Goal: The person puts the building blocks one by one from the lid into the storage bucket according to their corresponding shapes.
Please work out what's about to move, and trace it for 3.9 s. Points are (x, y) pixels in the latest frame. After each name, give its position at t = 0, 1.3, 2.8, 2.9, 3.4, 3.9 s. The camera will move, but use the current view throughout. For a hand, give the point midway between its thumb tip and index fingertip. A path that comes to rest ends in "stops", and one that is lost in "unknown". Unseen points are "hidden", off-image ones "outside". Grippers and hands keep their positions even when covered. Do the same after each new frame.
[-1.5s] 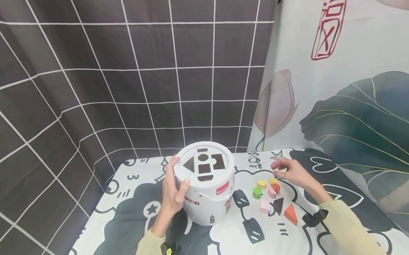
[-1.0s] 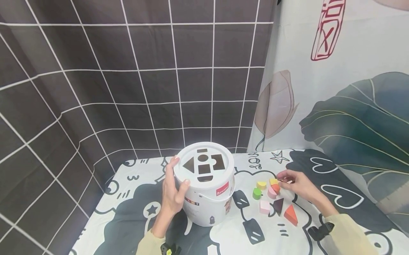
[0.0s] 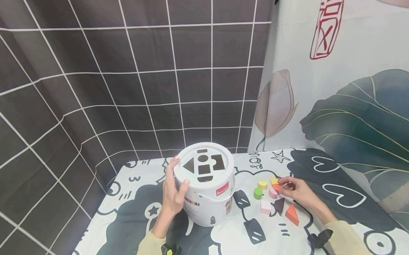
orange cylinder block: (277, 188) (277, 188) (274, 175) (274, 172) (263, 163) (256, 157)
right hand: (282, 190) (282, 190) (280, 175) (279, 173) (269, 163) (262, 157)

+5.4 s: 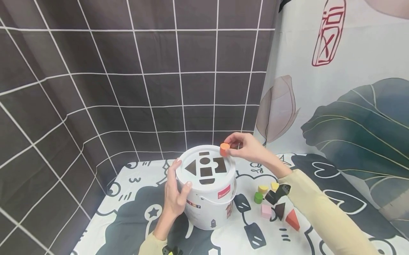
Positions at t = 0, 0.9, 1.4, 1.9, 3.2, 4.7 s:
orange cylinder block: (224, 150) (209, 154) (207, 157) (206, 165) hidden hidden
right hand: (230, 149) (214, 153) (211, 156) (210, 156) (266, 175) (279, 198)

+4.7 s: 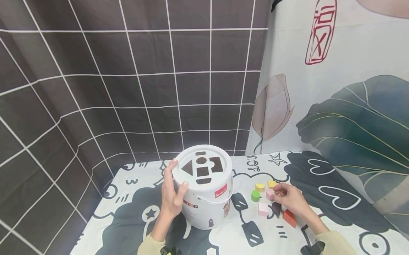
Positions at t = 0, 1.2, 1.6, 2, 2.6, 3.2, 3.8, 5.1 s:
pink semicircle block: (270, 195) (270, 195) (270, 195) (270, 195) (270, 193) (268, 184) (257, 169) (209, 171)
right hand: (276, 195) (275, 197) (276, 197) (276, 197) (275, 196) (273, 185) (263, 171) (216, 170)

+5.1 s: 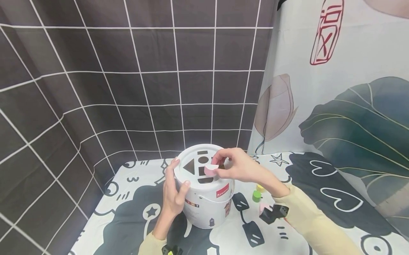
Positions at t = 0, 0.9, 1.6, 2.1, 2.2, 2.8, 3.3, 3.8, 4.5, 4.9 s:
pink semicircle block: (211, 171) (205, 177) hidden hidden hidden hidden hidden hidden hidden hidden
right hand: (218, 170) (210, 178) (235, 162) (258, 167) (261, 169) (270, 176) (271, 181) (270, 185) (268, 188) (267, 189)

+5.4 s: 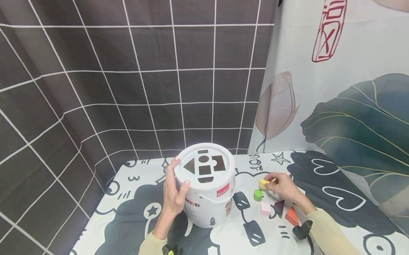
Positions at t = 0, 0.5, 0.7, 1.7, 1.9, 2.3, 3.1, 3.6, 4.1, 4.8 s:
yellow semicircle block: (264, 184) (263, 179) (262, 173) (249, 151) (244, 150) (233, 152) (213, 167) (206, 175) hidden hidden
right hand: (269, 186) (268, 180) (268, 174) (255, 152) (251, 151) (239, 152) (219, 166) (213, 175) (215, 174) (270, 174)

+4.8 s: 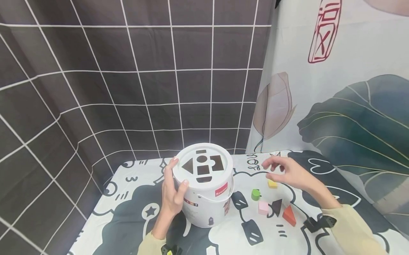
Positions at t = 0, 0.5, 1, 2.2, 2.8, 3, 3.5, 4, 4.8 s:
orange-red triangle block: (289, 215) (289, 215) (289, 215) (290, 216) (290, 209) (289, 204) (286, 196) (280, 188) (265, 172)
right hand: (268, 174) (287, 194) (294, 209) (294, 217) (294, 208) (292, 204) (289, 196) (283, 186) (269, 171)

